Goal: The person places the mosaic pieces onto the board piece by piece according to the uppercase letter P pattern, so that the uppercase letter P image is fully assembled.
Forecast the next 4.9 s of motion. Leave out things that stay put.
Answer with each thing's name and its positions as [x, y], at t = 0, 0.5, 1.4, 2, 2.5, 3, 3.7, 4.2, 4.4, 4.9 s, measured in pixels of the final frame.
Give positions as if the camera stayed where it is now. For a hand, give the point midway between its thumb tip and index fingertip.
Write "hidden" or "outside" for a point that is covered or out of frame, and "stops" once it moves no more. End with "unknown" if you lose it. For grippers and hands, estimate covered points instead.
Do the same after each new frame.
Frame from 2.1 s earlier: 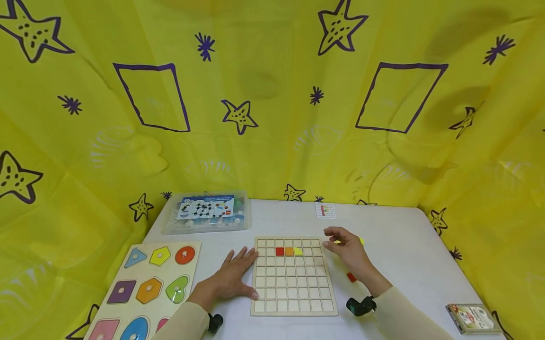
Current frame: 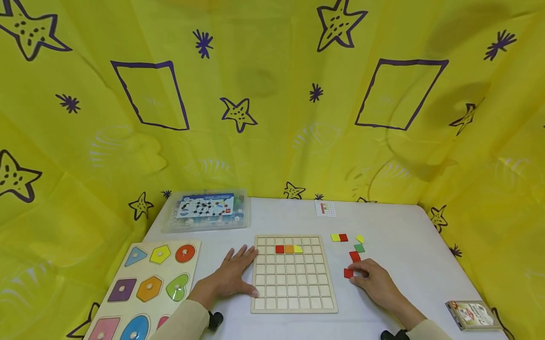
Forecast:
red square mosaic tile: [348, 273] [349, 268] [326, 248] [311, 242] [303, 243] [295, 245] [284, 252] [282, 256] stops
right hand: [353, 276] [353, 270] [332, 248] [317, 243] [309, 244] [301, 246] [290, 253] [287, 256] stops

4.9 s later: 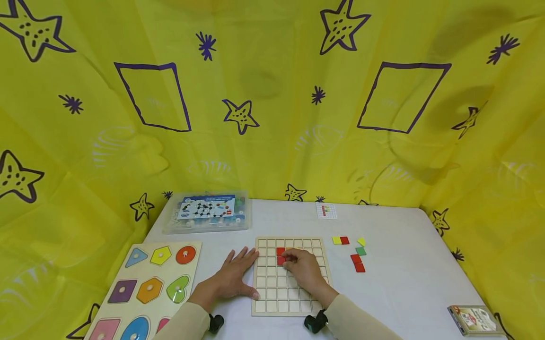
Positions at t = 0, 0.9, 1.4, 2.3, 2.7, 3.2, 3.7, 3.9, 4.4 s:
right hand: [286, 262] [286, 262] [286, 260] [317, 246] [352, 251] [365, 264] [365, 270] stops

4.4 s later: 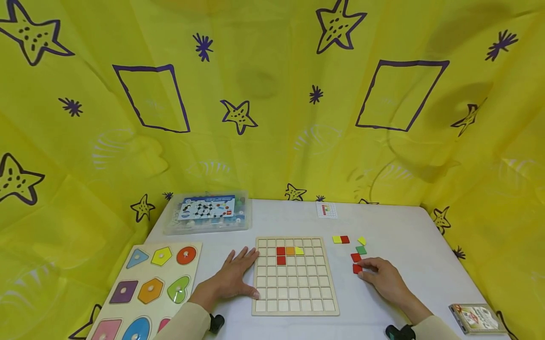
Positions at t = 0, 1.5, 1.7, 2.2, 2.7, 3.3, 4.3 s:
red square mosaic tile: [357, 268] [331, 246] [326, 245] [316, 245] [305, 247] [293, 254] [284, 265]
right hand: [363, 270] [338, 247] [333, 246] [322, 245] [310, 247] [298, 255] [289, 266]

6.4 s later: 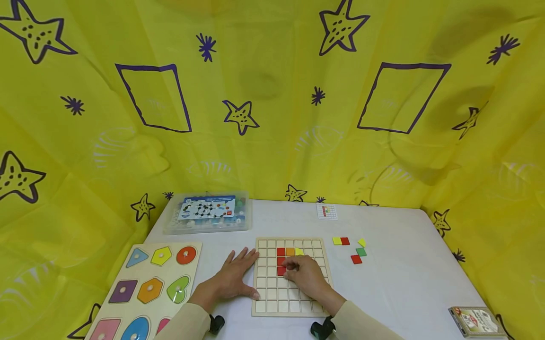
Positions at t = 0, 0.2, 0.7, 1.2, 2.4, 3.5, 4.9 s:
red square mosaic tile: [356, 260] [356, 260] [356, 260] hidden [356, 265] [354, 265] [337, 248]
right hand: [286, 272] [287, 269] [300, 256] [339, 246] [363, 261] [361, 267] [345, 249]

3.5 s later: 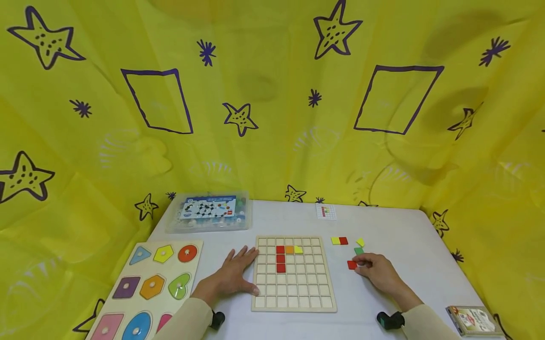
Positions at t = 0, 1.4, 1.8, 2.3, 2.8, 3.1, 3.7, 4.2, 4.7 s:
red square mosaic tile: [352, 264] [334, 247] [325, 247] [316, 249] [303, 254] [294, 260] [284, 275] stops
right hand: [359, 266] [343, 248] [332, 248] [322, 249] [309, 255] [299, 262] [288, 276] stops

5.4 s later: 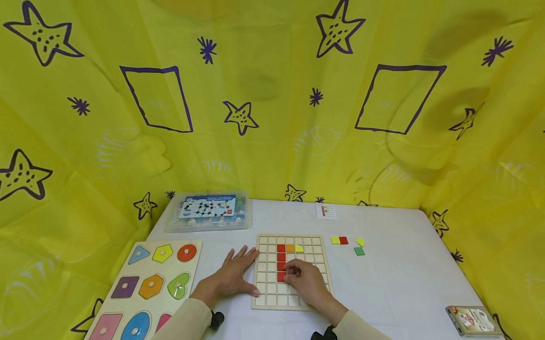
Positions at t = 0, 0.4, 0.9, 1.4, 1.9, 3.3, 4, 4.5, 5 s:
red square mosaic tile: [343, 240] [343, 240] [344, 240] [344, 240] [340, 248] [338, 249] [337, 248] [335, 246] [328, 245]
right hand: [288, 275] [302, 261] [334, 246] [348, 241] [349, 247] [346, 250] [345, 249] [343, 247] [334, 246]

